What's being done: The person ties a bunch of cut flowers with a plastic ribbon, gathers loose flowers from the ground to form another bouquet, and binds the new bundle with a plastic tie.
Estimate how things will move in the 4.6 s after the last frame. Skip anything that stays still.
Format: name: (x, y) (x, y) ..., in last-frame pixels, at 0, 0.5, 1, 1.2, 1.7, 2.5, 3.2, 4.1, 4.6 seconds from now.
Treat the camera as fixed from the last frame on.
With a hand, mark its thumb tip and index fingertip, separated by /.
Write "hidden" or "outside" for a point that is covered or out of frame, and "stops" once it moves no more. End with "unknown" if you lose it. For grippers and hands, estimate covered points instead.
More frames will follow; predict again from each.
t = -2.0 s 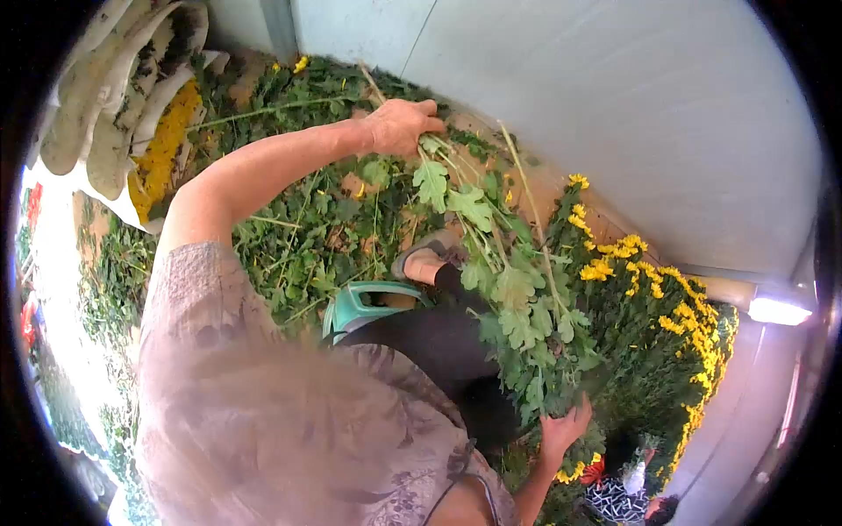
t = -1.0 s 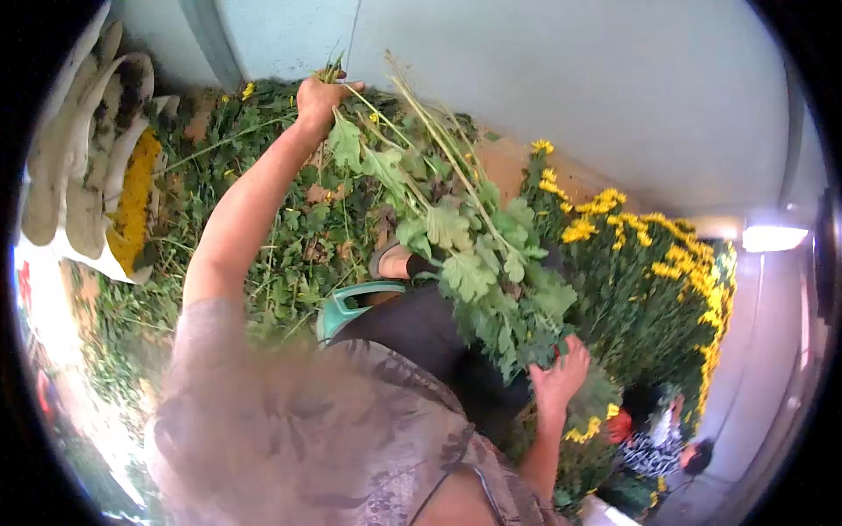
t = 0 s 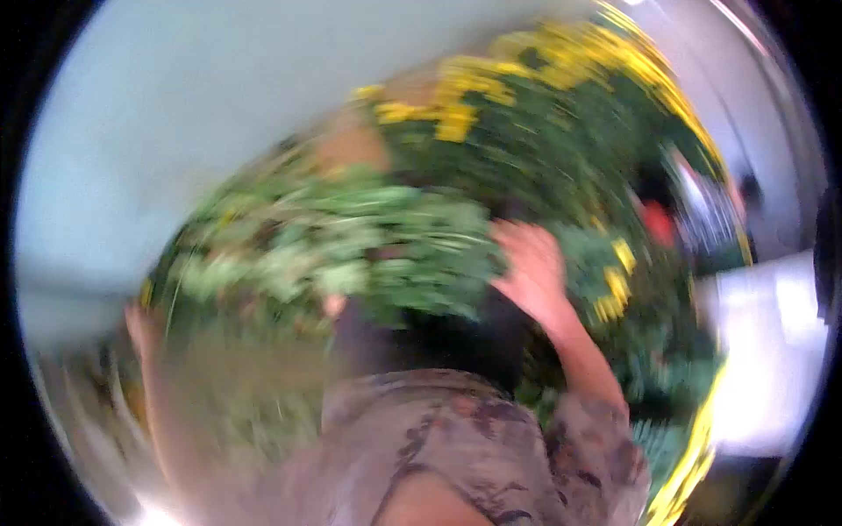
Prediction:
bunch of yellow chrysanthemums: (414, 252) (573, 156) (620, 355) (620, 355) hidden hidden hidden hidden hidden
bunch of yellow chrysanthemums: hidden hidden hidden hidden (400, 179) (389, 175) (380, 174) (367, 190) (360, 175)
left hand: (154, 299)/(140, 288) (229, 275)/(225, 271) (273, 225)/(270, 219) (254, 239)/(252, 234) (316, 194)/(319, 191) (360, 167)/(360, 178) (375, 173)/(381, 179) (359, 180)/(360, 178) (358, 185)/(364, 184)
right hand: (495, 268)/(495, 226) (662, 239)/(668, 212) (615, 396)/(623, 373) (603, 383)/(617, 351) (479, 225)/(476, 212) (422, 177)/(426, 155) (396, 193)/(396, 177) (399, 197)/(394, 184) (371, 168)/(368, 171)

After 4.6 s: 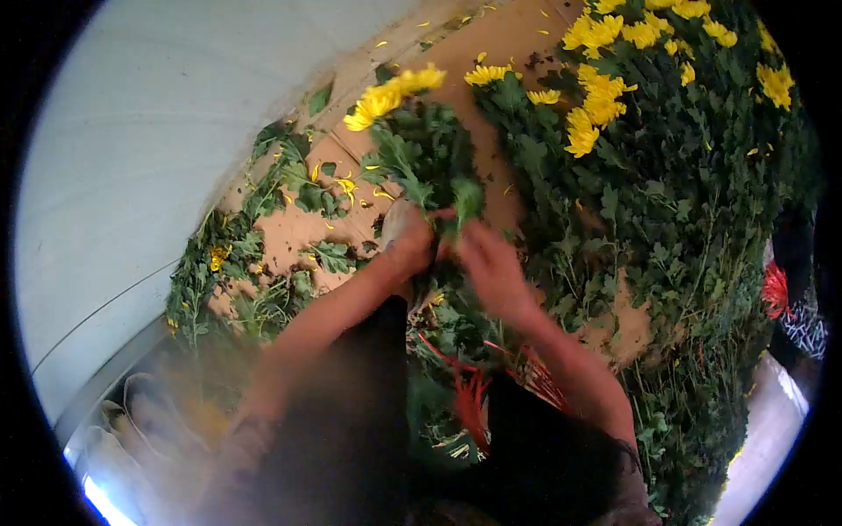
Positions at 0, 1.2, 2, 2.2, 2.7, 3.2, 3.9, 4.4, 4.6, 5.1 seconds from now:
bunch of yellow chrysanthemums: (441, 217) (463, 224) (463, 231) (458, 227) (472, 237) (463, 234) (460, 226) (465, 238) (449, 234) (460, 233)
left hand: (439, 211)/(452, 207) (453, 245)/(460, 209) (444, 224)/(456, 217) (442, 213)/(458, 212) (459, 231)/(475, 218) (439, 207)/(460, 205) (444, 215)/(461, 207) (435, 218)/(451, 214) (424, 214)/(439, 207) (437, 212)/(453, 209)
right hand: (454, 260)/(450, 251) (488, 279)/(498, 242) (534, 250)/(551, 223) (517, 275)/(518, 240) (530, 284)/(536, 251) (646, 206)/(657, 185) (508, 254)/(512, 229) (517, 257)/(527, 237) (575, 226)/(595, 204) (564, 266)/(564, 229)

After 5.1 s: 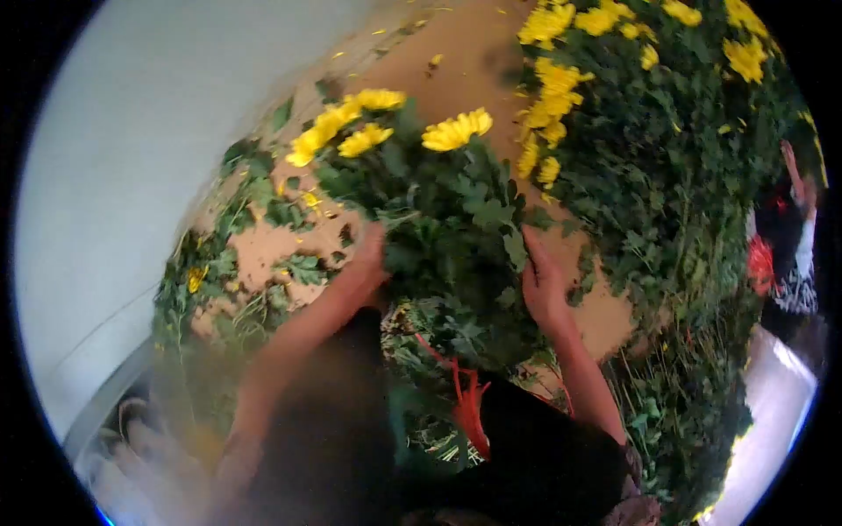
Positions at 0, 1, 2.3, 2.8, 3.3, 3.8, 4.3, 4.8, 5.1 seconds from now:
bunch of yellow chrysanthemums: (421, 237) (413, 238) (410, 238) (407, 231) (410, 230) (407, 224) (392, 239) stops
left hand: (396, 218)/(414, 213) (395, 235)/(404, 221) (370, 211)/(394, 207) (367, 212)/(391, 210) (374, 212)/(395, 211) (402, 223)/(418, 210) (383, 215)/(388, 208) (368, 215)/(381, 211) (377, 217)/(383, 212)
right hand: (531, 260)/(528, 224) (530, 235)/(528, 196) (578, 244)/(581, 214) (585, 240)/(590, 202) (589, 215)/(608, 185) (436, 216)/(442, 178) (513, 219)/(527, 193) (533, 212)/(546, 195) (503, 233)/(511, 215)

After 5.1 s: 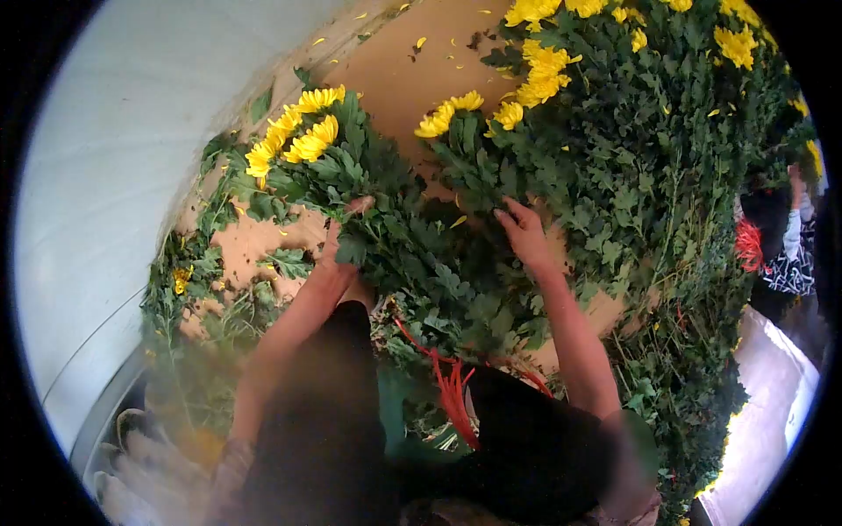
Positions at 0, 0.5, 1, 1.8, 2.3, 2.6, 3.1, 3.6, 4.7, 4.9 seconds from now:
bunch of yellow chrysanthemums: (382, 230) (381, 220) (388, 214) hidden hidden hidden (380, 259) (365, 237) stops
left hand: (363, 205)/(369, 200) (376, 206)/(390, 195) (377, 211)/(393, 204) unknown
right hand: (493, 217)/(500, 198) (470, 238)/(458, 192) (416, 251)/(402, 205) (565, 195)/(573, 188) (544, 188)/(555, 167) (593, 174)/(599, 162) (581, 137)/(589, 140) (555, 150)/(568, 140) (572, 215)/(564, 159) (589, 213)/(581, 158)

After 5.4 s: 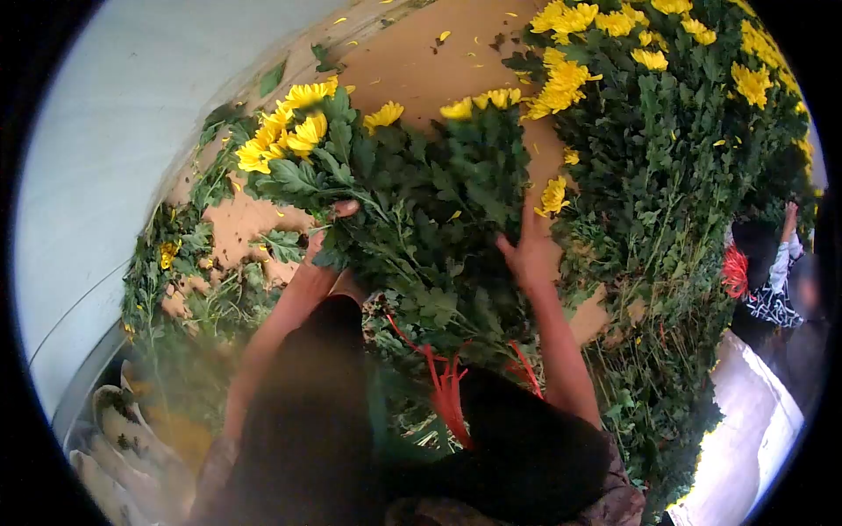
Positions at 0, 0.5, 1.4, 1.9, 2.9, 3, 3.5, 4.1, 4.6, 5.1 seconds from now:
bunch of yellow chrysanthemums: (371, 224) (371, 226) (373, 228) (374, 231) (380, 207) (381, 207) hidden outside outside outside
left hand: (347, 205)/(351, 196) (344, 206)/(349, 197) (347, 209)/(353, 198) (342, 210)/(352, 196) (383, 223)/(383, 187) (389, 230)/(385, 185) unknown
right hand: (501, 238)/(531, 194) (489, 237)/(523, 182) (482, 215)/(496, 165) (500, 224)/(516, 177) (428, 249)/(436, 175) (431, 247)/(444, 171) unknown

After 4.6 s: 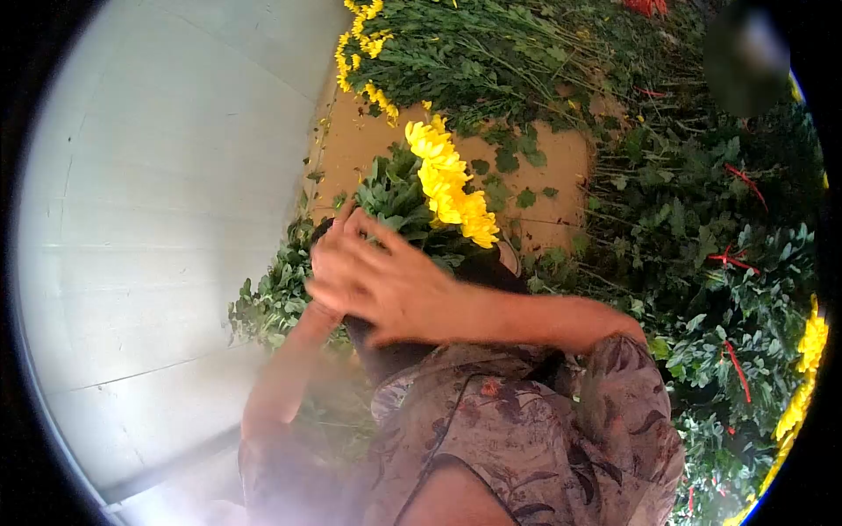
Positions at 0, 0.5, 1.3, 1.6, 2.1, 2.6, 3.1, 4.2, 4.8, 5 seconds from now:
bunch of yellow chrysanthemums: (408, 210) (394, 234) (393, 263) (407, 218) (353, 228) (333, 218) (282, 228) (292, 257) (355, 267) (362, 271)
red plastic tie: hidden hidden hidden hidden hidden hidden (464, 179) (342, 248) (353, 219) (351, 223)
left hand: (370, 261)/(361, 210) (380, 293)/(358, 234) (394, 276)/(369, 204) (391, 292)/(341, 210) (345, 277)/(329, 246) (329, 286)/(324, 267) (308, 298)/(303, 273) (282, 301)/(291, 293) (388, 261)/(366, 233) (380, 240)/(367, 240)
right hand: (372, 334)/(326, 280) (439, 259)/(418, 127) (377, 238)/(355, 148) (393, 249)/(356, 215) (394, 337)/(374, 307) (381, 268)/(380, 250) (471, 177)/(466, 180) (346, 244)/(337, 243) (340, 215)/(338, 212) (340, 215)/(340, 213)

